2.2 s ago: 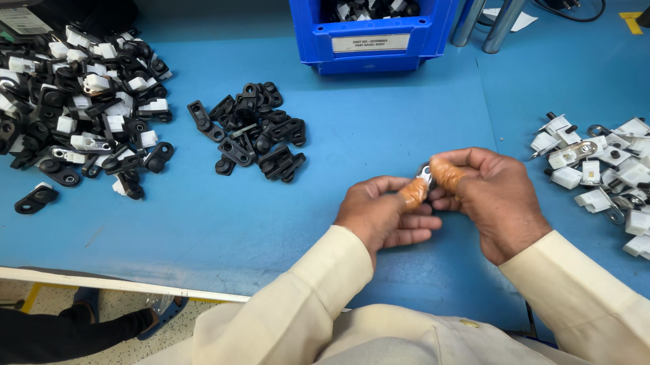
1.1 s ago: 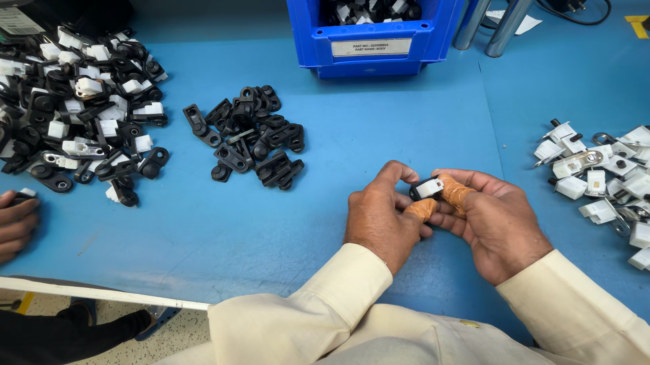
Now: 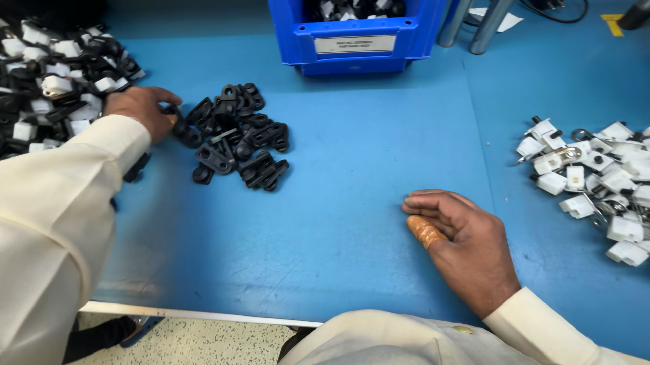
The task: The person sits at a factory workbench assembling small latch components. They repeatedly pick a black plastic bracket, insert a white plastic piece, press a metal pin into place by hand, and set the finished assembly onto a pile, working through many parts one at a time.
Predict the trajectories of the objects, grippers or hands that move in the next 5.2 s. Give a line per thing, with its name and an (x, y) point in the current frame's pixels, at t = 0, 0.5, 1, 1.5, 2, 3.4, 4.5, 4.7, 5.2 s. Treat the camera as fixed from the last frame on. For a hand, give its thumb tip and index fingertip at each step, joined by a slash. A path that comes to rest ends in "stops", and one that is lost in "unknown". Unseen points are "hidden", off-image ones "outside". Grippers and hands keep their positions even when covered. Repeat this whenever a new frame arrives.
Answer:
black plastic bracket: (173, 116) (159, 92) (371, 188) (388, 205) (391, 208) (432, 217) (428, 216) stops
white plastic piece with metal tab: (555, 161) (555, 161) (557, 156) (489, 137) (471, 154) (445, 201) (430, 200) (431, 195) (430, 195)
left hand: (182, 117)/(183, 98) (166, 92)/(152, 71) (366, 182)/(366, 166) (381, 202)/(381, 185) (379, 208)/(379, 191) (421, 208)/(411, 210) (412, 201)/(402, 203) (406, 214)/(405, 215) (412, 203)/(413, 210)
right hand: (414, 226)/(409, 207) (533, 170)/(543, 135) (519, 159)/(522, 140) (507, 138)/(504, 130) (472, 159)/(487, 149) (445, 210)/(451, 190) (423, 202)/(428, 179) (429, 198)/(428, 177) (446, 197)/(427, 173)

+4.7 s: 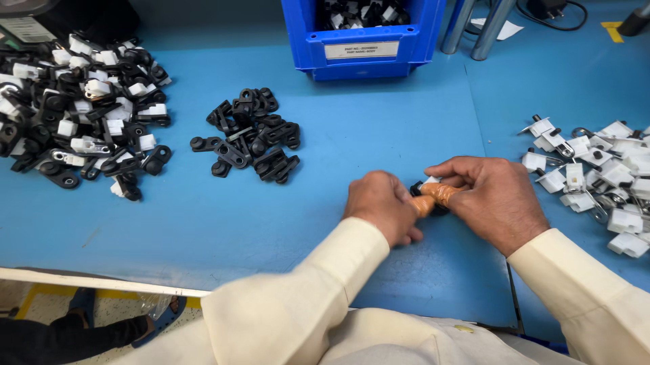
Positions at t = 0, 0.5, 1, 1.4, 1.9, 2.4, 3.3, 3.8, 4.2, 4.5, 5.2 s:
black plastic bracket: (428, 199) (428, 202) (426, 200) (424, 202) (423, 199) (413, 199) (415, 191) (415, 188) (413, 183) (414, 184) (413, 176)
white plastic piece with metal tab: (431, 185) (429, 186) (426, 187) (426, 191) (426, 195) (411, 193) (412, 186) (414, 182) (412, 176) (413, 179) (410, 170)
left hand: (409, 207)/(408, 208) (415, 197)/(416, 204) (410, 185)/(417, 193) (410, 206)/(411, 202) (426, 194)/(419, 201) (412, 200)/(407, 205) (412, 197)/(413, 203) (415, 196)/(411, 198) (411, 195)/(410, 194) (407, 200)/(410, 193) (415, 186)/(412, 189)
right hand: (432, 192)/(431, 172) (449, 192)/(430, 170) (437, 184)/(430, 169) (431, 180)/(426, 179) (435, 182)/(427, 189) (411, 173)/(419, 180) (444, 192)/(425, 183) (432, 185)/(424, 188) (428, 182)/(420, 192) (435, 191)/(427, 185) (441, 177)/(431, 187)

